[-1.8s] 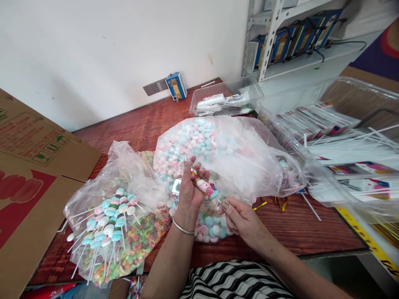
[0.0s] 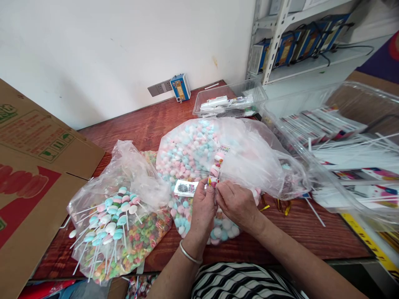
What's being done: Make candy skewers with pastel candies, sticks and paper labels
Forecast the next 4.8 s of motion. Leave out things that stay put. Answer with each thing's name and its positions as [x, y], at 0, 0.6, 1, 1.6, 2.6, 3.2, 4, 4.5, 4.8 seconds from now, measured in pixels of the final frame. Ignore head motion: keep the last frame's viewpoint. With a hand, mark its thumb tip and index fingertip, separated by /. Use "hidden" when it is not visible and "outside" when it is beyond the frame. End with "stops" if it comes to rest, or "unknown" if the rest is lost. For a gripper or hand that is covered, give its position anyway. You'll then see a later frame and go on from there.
candy skewer in printed wrapper: [215, 170] [212, 173] [204, 181] [206, 174] [214, 174] [209, 171] [200, 180] [208, 173] [207, 178]
right hand: [218, 189]/[219, 194] [216, 192]/[215, 196] [217, 204]/[213, 218] [221, 197]/[219, 190] [220, 186]/[220, 190] [214, 191]/[209, 189] [210, 210]/[212, 218] [222, 204]/[218, 208] [224, 201]/[220, 203]

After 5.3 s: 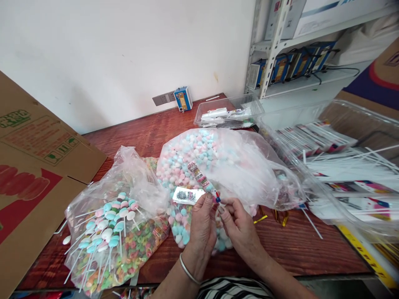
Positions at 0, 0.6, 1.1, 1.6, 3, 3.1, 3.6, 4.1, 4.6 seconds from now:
candy skewer in printed wrapper: [204, 183] [212, 205] [215, 208] [224, 209] [224, 197] [227, 198] [216, 192] [220, 194] [221, 195]
gold twist tie: [261, 219] [261, 219] [261, 219] [267, 211] [221, 217] [223, 217] [213, 213] [217, 212] [212, 211]
left hand: [212, 194]/[215, 196] [224, 221]/[226, 219] [226, 224]/[225, 224] [216, 217]/[219, 222] [219, 213]/[221, 212] [222, 216]/[223, 211] [212, 209]/[215, 208] [216, 212]/[220, 211] [212, 215]/[214, 201]
right hand: [222, 207]/[219, 205] [222, 218]/[224, 229] [233, 233]/[224, 231] [268, 222]/[263, 222] [222, 216]/[224, 214] [224, 217]/[227, 220] [218, 218]/[217, 208] [222, 212]/[222, 217] [213, 214]/[214, 214]

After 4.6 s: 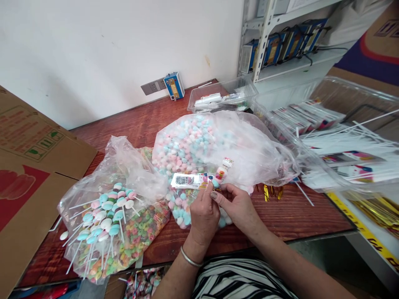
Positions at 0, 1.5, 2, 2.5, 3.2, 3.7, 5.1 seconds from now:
clear printed candy wrapper: [191, 180] [191, 180] [191, 180] [190, 181] [184, 185] [190, 186] [183, 179]
left hand: [212, 195]/[213, 181] [236, 277]/[228, 203] [142, 270]/[142, 238] [176, 269]/[182, 253] [194, 178]/[194, 180] [193, 181]/[190, 182] [184, 173]/[184, 174]

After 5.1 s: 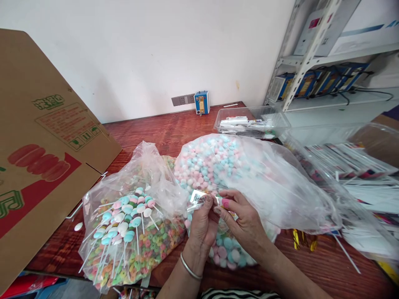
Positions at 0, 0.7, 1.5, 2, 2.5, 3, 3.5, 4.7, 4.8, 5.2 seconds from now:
clear printed candy wrapper: [210, 202] [105, 295] [79, 294] [104, 250] [167, 205] [177, 202] [190, 198] [204, 198] [206, 197] [205, 194]
pastel candy skewer: hidden hidden hidden [143, 191] [210, 210] [218, 211] [219, 214] [216, 209] stops
left hand: [211, 196]/[210, 196] [102, 269]/[113, 276] [86, 282]/[96, 285] [109, 235]/[113, 240] [167, 196]/[167, 199] [182, 192]/[181, 197] [194, 190]/[195, 191] [202, 189]/[210, 195] [205, 190]/[215, 197] [203, 186]/[206, 184]
right hand: [220, 207]/[215, 207] [167, 222]/[164, 226] unknown

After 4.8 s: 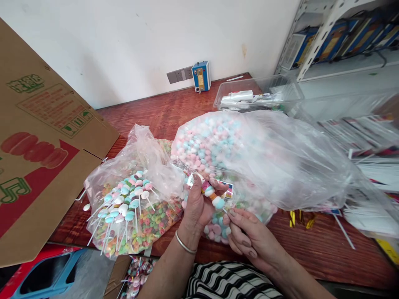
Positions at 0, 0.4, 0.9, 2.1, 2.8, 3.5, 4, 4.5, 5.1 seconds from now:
clear printed candy wrapper: [196, 181] [195, 178] [200, 176] [204, 176] [207, 177] [208, 174] [208, 177] [214, 182] [213, 182]
pastel candy skewer: [209, 192] [212, 192] [216, 190] [216, 189] [217, 189] [218, 188] [217, 186] [219, 188] [215, 185]
left hand: [198, 173]/[208, 180] [196, 169]/[200, 167] [205, 168]/[210, 177] [203, 168]/[214, 174] [199, 163]/[208, 165] [207, 168]/[218, 172] [211, 166]/[214, 164] [205, 166]/[218, 171] [215, 164]/[215, 167]
right hand: [229, 210]/[225, 224] [232, 214]/[230, 225] [234, 212]/[228, 210] [235, 209]/[233, 218] [237, 212]/[231, 210] [238, 204]/[236, 216] [235, 204]/[230, 209] [238, 210]/[233, 215] [238, 211]/[233, 217]

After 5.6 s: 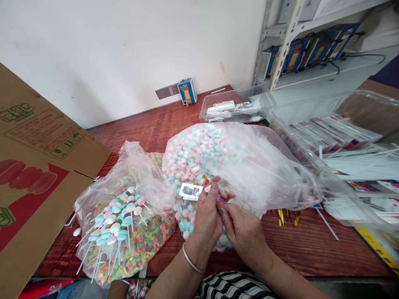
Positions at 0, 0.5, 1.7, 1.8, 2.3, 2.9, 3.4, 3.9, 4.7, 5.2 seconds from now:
clear printed candy wrapper: [206, 184] [203, 185] [212, 187] [210, 182] [214, 199] [221, 203] [226, 203] [266, 221] [257, 200] [250, 201]
pastel candy skewer: [208, 187] [206, 188] [214, 191] [212, 186] [216, 201] [222, 205] [226, 206] [262, 222] [255, 204] [248, 204]
gold twist tie: hidden hidden hidden hidden [303, 219] [303, 219] [303, 216] [272, 228] [249, 219] [244, 218]
left hand: [215, 182]/[216, 177] [222, 192]/[232, 188] [225, 207]/[227, 203] [222, 201]/[223, 198] [230, 219]/[233, 213] [231, 222]/[229, 219] [234, 222]/[234, 218] [240, 222]/[248, 223] [250, 218]/[248, 216] [239, 218]/[243, 218]
right hand: [225, 209]/[224, 215] [225, 205]/[220, 207] [221, 209]/[230, 223] [223, 204]/[224, 214] [235, 220]/[229, 220] [311, 225]/[307, 224] [307, 223]/[302, 226] [275, 240]/[273, 250] [251, 219]/[252, 220] [249, 222]/[247, 229]

